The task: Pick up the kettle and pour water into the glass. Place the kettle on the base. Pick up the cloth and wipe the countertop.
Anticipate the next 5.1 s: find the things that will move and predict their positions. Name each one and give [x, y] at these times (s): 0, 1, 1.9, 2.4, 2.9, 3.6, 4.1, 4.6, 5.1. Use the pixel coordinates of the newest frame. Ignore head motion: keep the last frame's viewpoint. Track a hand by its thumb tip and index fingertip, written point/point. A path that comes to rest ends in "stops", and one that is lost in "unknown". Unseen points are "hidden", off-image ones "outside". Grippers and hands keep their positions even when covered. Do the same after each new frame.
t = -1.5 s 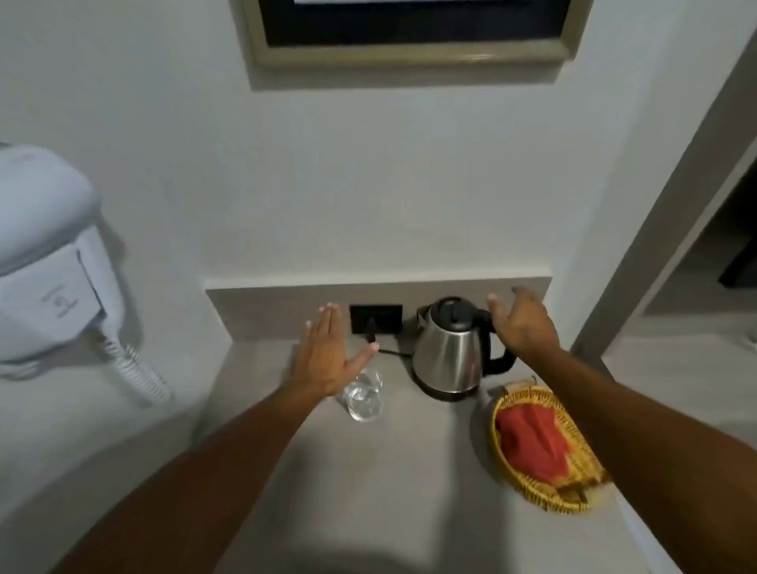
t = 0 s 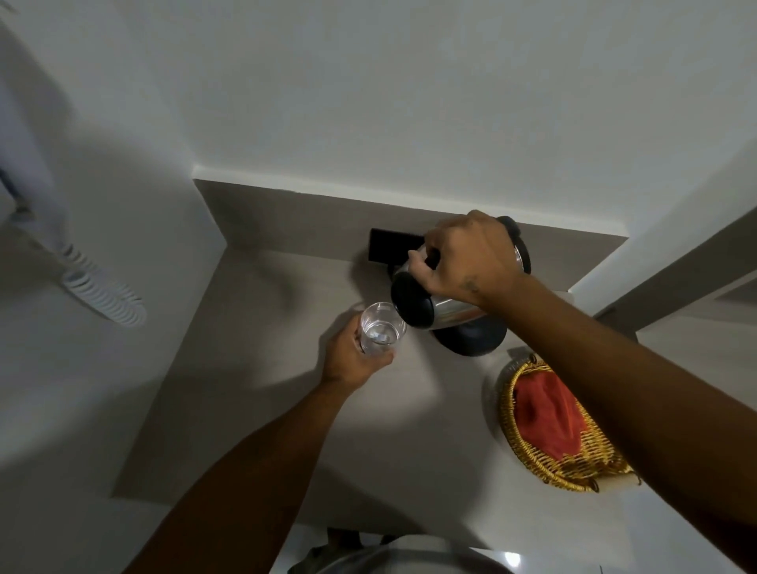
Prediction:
stainless steel electric kettle: [455, 290] [453, 257] [452, 250] [452, 258] [466, 298] [497, 306] [486, 300] stops
red cloth: [548, 413] [548, 413] [548, 413] [548, 413] [548, 413] [548, 413] [540, 390] [524, 364] [431, 384]
left hand: [394, 356]/[372, 316] [393, 358]/[372, 321] [396, 359]/[377, 321] [397, 358]/[377, 319] [396, 360]/[373, 316] [402, 363]/[384, 317] [382, 366]/[354, 321] [380, 364]/[354, 319] [400, 357]/[379, 312]
right hand: [415, 247]/[442, 260] [385, 247]/[417, 251] [380, 238]/[412, 242] [390, 239]/[421, 245] [520, 240]/[515, 257] [573, 273]/[563, 294] [524, 391]/[545, 381] [500, 376]/[531, 346] [411, 399]/[429, 369]

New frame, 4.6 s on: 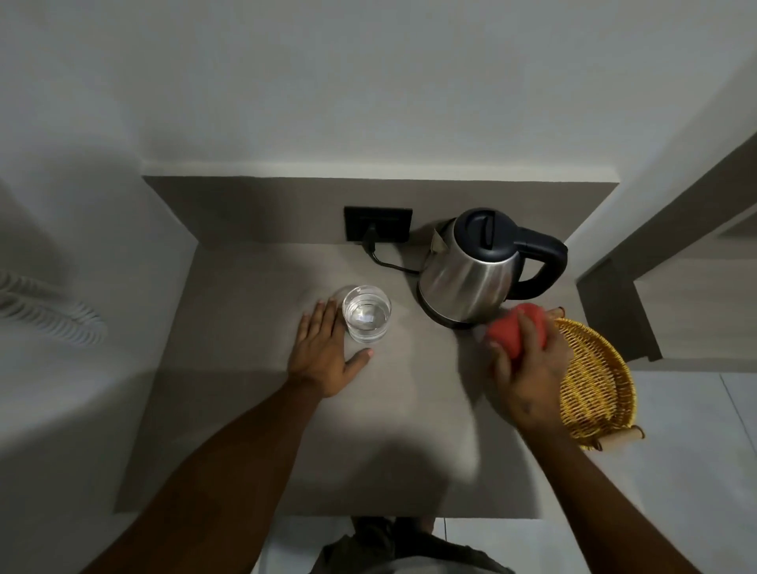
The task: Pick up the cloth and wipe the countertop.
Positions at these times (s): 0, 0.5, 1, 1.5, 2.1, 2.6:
clear drinking glass: [367, 314] [367, 311] [334, 296] [323, 300] [357, 317] [367, 324]
red cloth: [517, 331] [424, 362] [365, 322] [335, 369] [419, 357] [446, 351]
left hand: [370, 348]/[338, 305] [389, 339]/[363, 294] [361, 319]/[332, 279] [351, 323]/[321, 285] [380, 344]/[352, 298] [387, 352]/[365, 308]
right hand: [493, 346]/[523, 312] [405, 380]/[421, 347] [354, 344]/[362, 317] [329, 395]/[330, 362] [406, 375]/[417, 346] [433, 365]/[446, 337]

